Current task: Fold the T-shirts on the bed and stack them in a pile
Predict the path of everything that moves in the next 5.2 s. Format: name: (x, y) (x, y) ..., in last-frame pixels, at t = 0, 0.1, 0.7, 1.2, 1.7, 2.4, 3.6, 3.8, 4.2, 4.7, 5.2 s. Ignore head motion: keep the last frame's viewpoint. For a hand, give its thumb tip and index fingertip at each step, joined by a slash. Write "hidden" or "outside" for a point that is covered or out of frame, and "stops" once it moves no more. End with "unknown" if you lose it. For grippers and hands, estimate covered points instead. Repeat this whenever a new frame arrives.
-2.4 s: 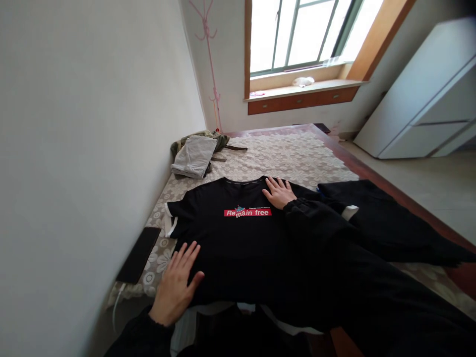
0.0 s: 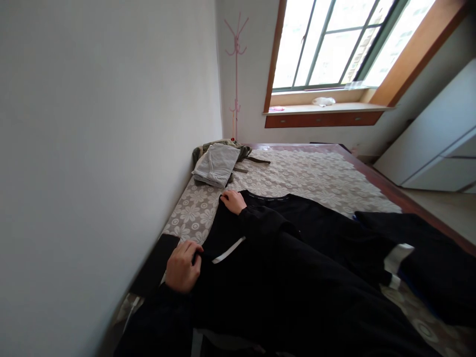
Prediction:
black T-shirt with red logo: (249, 260) (249, 258) (253, 267) (288, 281) (285, 276) (276, 266) (283, 265) (283, 265) (283, 265) (280, 266) (279, 269)
left hand: (197, 255)/(203, 254) (197, 255)/(202, 253) (193, 260)/(203, 256) (239, 232)/(241, 217) (339, 248)/(341, 248) (321, 206)/(320, 207) (331, 212)/(332, 211) (330, 209)/(328, 209) (335, 206)/(327, 203) (328, 227)/(332, 217) (316, 222)/(319, 216)
right hand: (222, 197)/(222, 199) (221, 196)/(222, 199) (230, 207)/(229, 196) (398, 302)/(388, 300) (390, 286)/(391, 280) (357, 296)/(338, 265) (397, 293)/(385, 284) (397, 295)/(386, 288) (395, 294)/(388, 289) (382, 296)/(368, 287) (381, 296)/(373, 286)

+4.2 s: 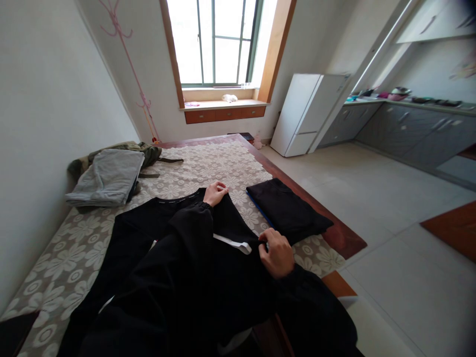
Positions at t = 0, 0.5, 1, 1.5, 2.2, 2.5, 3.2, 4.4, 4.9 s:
black T-shirt with red logo: (195, 264) (188, 268) (188, 273) (181, 275) (183, 274) (180, 274) (179, 273) (193, 267) (192, 268)
left hand: (230, 190)/(226, 188) (222, 212)/(224, 201) (213, 211)/(216, 204) (238, 256)/(238, 254) (258, 280)/(261, 252) (261, 291)/(264, 255) (269, 291)/(267, 261) (230, 197)/(234, 194) (225, 220)/(218, 217)
right hand: (264, 244)/(260, 243) (257, 251)/(249, 249) (255, 252)/(251, 247) (261, 229)/(265, 237) (263, 225)/(264, 225) (260, 227)/(260, 224) (247, 249)/(241, 243) (245, 261)/(242, 255) (247, 258)/(241, 250)

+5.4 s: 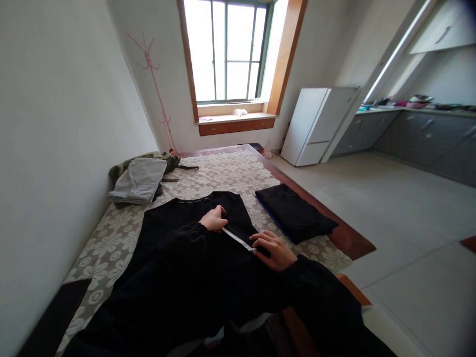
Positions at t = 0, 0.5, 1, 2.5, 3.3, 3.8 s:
left hand: (226, 223)/(225, 213) (231, 219)/(226, 204) (241, 195)/(240, 193) (252, 213)/(254, 208) (241, 265)/(243, 246) (162, 228)/(157, 217)
right hand: (255, 253)/(253, 251) (265, 237)/(260, 235) (264, 237)/(262, 233) (258, 245)/(248, 233) (241, 220)/(235, 212) (231, 218)/(235, 205)

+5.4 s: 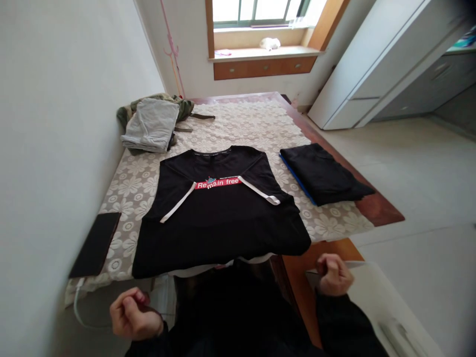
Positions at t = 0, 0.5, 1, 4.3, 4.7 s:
black T-shirt with red logo: (220, 212) (220, 214) (221, 219) (227, 216) (224, 189)
left hand: (128, 297)/(133, 290) (157, 282)/(155, 286) (153, 287)/(153, 286) (84, 213)/(95, 203) (137, 158)/(142, 160)
right hand: (327, 256)/(319, 261) (292, 258)/(289, 259) (300, 262)/(296, 255) (335, 176)/(326, 173) (288, 140)/(283, 145)

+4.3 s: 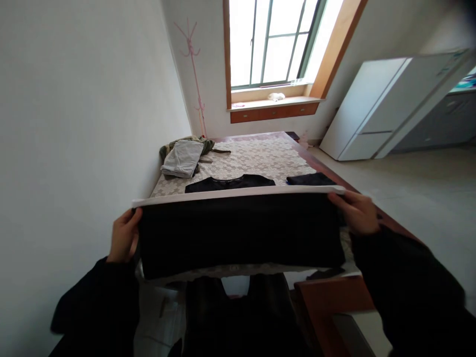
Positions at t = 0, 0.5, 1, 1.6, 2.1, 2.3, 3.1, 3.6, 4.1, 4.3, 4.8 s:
black T-shirt with red logo: (239, 228) (238, 210) (238, 213) (238, 213) (237, 208) (234, 208) (235, 207) (235, 209) (238, 226) (235, 221) (235, 221)
left hand: (147, 213)/(149, 210) (174, 182)/(175, 183) unknown
right hand: (327, 198)/(323, 196) (291, 171)/(288, 174) (280, 170)/(280, 171) (278, 173)/(278, 174) (308, 226)/(308, 225) (305, 238)/(307, 237) (304, 229)/(309, 238) (304, 227)/(311, 238) (319, 247)/(331, 256) (302, 230)/(307, 232) (269, 229)/(269, 211)

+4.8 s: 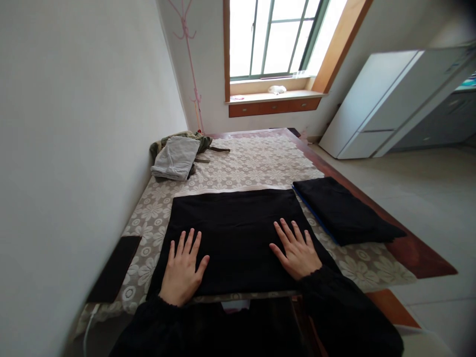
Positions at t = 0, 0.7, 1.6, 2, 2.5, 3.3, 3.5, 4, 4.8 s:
left hand: (205, 257)/(201, 233) (217, 259)/(215, 232) (234, 247)/(239, 229) (231, 207)/(234, 198) (229, 207)/(230, 194) (229, 210)/(233, 195) (229, 207)/(233, 191) (232, 211)/(233, 196) (233, 212)/(234, 196)
right hand: (274, 244)/(275, 222) (257, 243)/(256, 222) (237, 243)/(234, 220) (231, 209)/(231, 194) (232, 210)/(231, 195) (234, 211)/(229, 193) (236, 206)/(233, 190) (234, 210)/(229, 196) (234, 211)/(228, 197)

